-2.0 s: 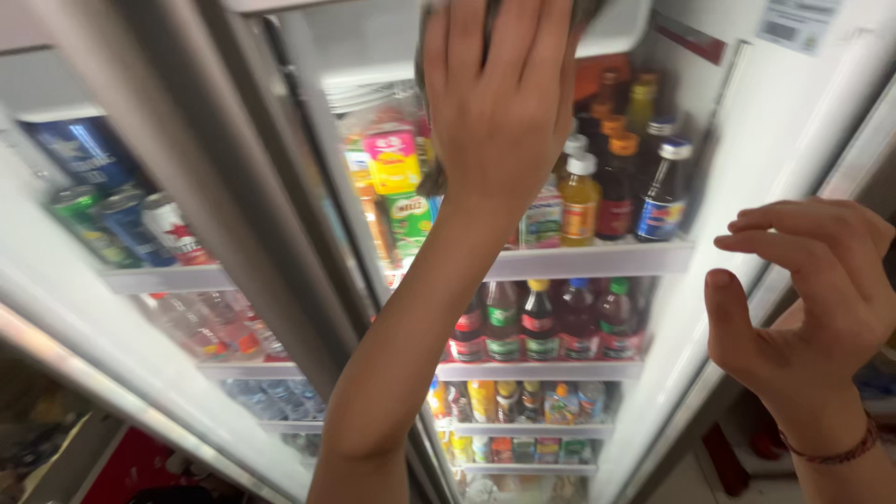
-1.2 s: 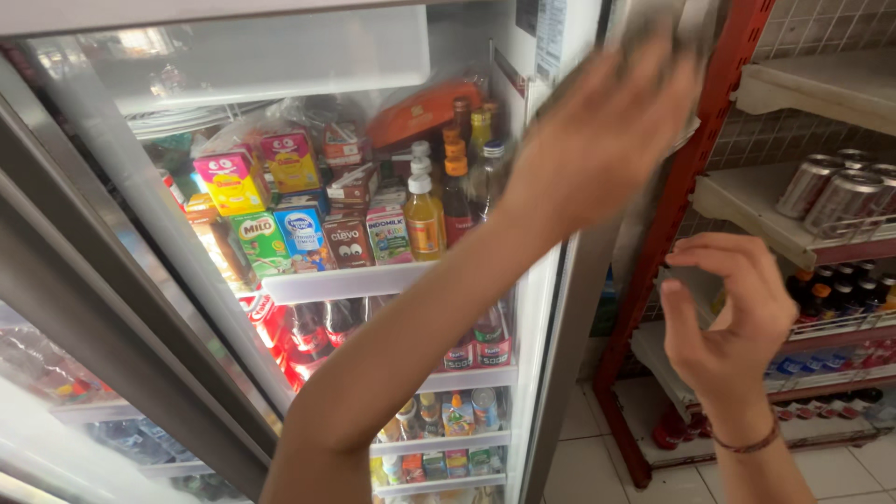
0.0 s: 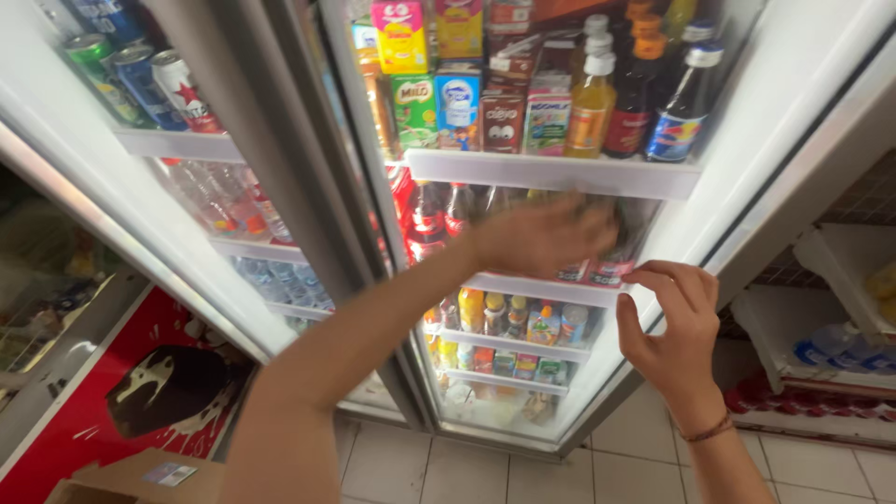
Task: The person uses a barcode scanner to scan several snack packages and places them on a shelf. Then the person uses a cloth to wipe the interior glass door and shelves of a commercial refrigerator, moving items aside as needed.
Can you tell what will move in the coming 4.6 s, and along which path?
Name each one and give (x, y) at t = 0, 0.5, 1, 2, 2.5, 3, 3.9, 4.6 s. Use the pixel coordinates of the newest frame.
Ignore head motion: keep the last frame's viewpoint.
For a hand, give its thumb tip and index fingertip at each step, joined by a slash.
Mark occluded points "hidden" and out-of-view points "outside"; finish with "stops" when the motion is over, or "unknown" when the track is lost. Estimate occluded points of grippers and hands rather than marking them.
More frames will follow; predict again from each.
dark gray cleaning cloth: (595, 224) (463, 265) (381, 170) (436, 383) (527, 361) (516, 292) (586, 313) (584, 372)
left hand: (572, 256)/(606, 233) (477, 282)/(497, 269) (398, 199)/(398, 164) (452, 389)/(449, 381) (529, 369)/(543, 371) (516, 303)/(533, 305) (611, 324)/(634, 332) (592, 396)/(611, 393)
right hand: (625, 292)/(628, 279) (503, 287)/(506, 272) (491, 326)/(495, 314) (497, 400)/(504, 382) (539, 397)/(569, 374) (548, 374)/(587, 350) (559, 392)/(585, 386) (597, 422)/(629, 414)

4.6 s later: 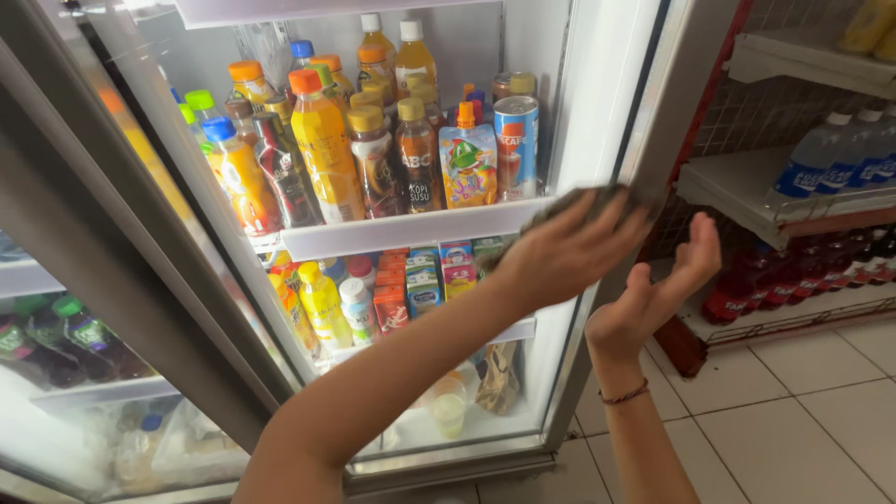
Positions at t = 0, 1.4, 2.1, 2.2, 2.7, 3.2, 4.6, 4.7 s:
dark gray cleaning cloth: (577, 213) (199, 165) (377, 476) (377, 474) (430, 278) (471, 426) (565, 398) (532, 436)
left hand: (604, 254)/(640, 223) (245, 199)/(239, 159) (385, 487)/(408, 468) (390, 479)/(411, 462) (465, 306)/(476, 294) (484, 449)/(501, 432) (583, 424)/(599, 401) (549, 463)/(568, 444)
right hand: (648, 263)/(703, 216) (393, 331)/(378, 314) (438, 442)/(431, 440) (448, 450)/(441, 448) (486, 438)/(482, 430) (538, 446)/(538, 435) (600, 449)/(607, 437) (602, 452)/(607, 440)

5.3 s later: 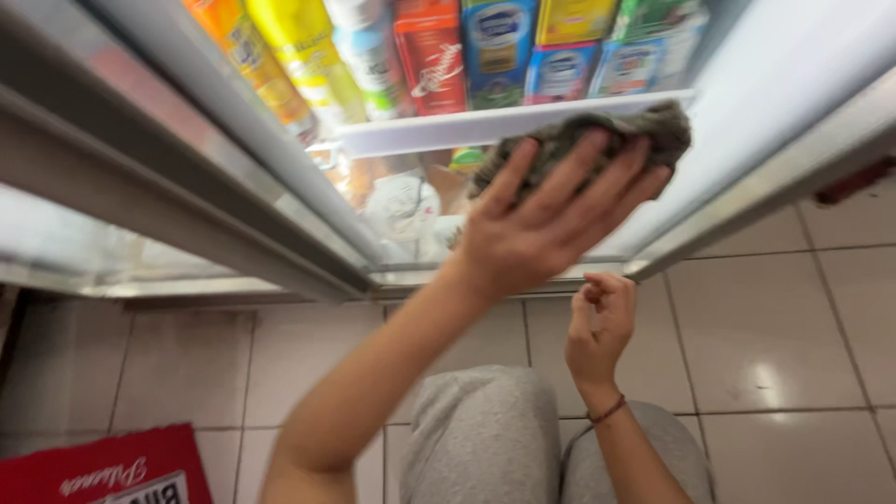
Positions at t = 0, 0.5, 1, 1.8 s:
dark gray cleaning cloth: (588, 148) (460, 268) (417, 240) (411, 255)
left hand: (591, 221)/(630, 194) (462, 294)/(490, 279) (446, 260)/(460, 242) (431, 267)/(442, 246)
right hand: (583, 289)/(585, 277) (544, 301)/(546, 287) (519, 305)/(517, 290) (516, 303)/(513, 287)

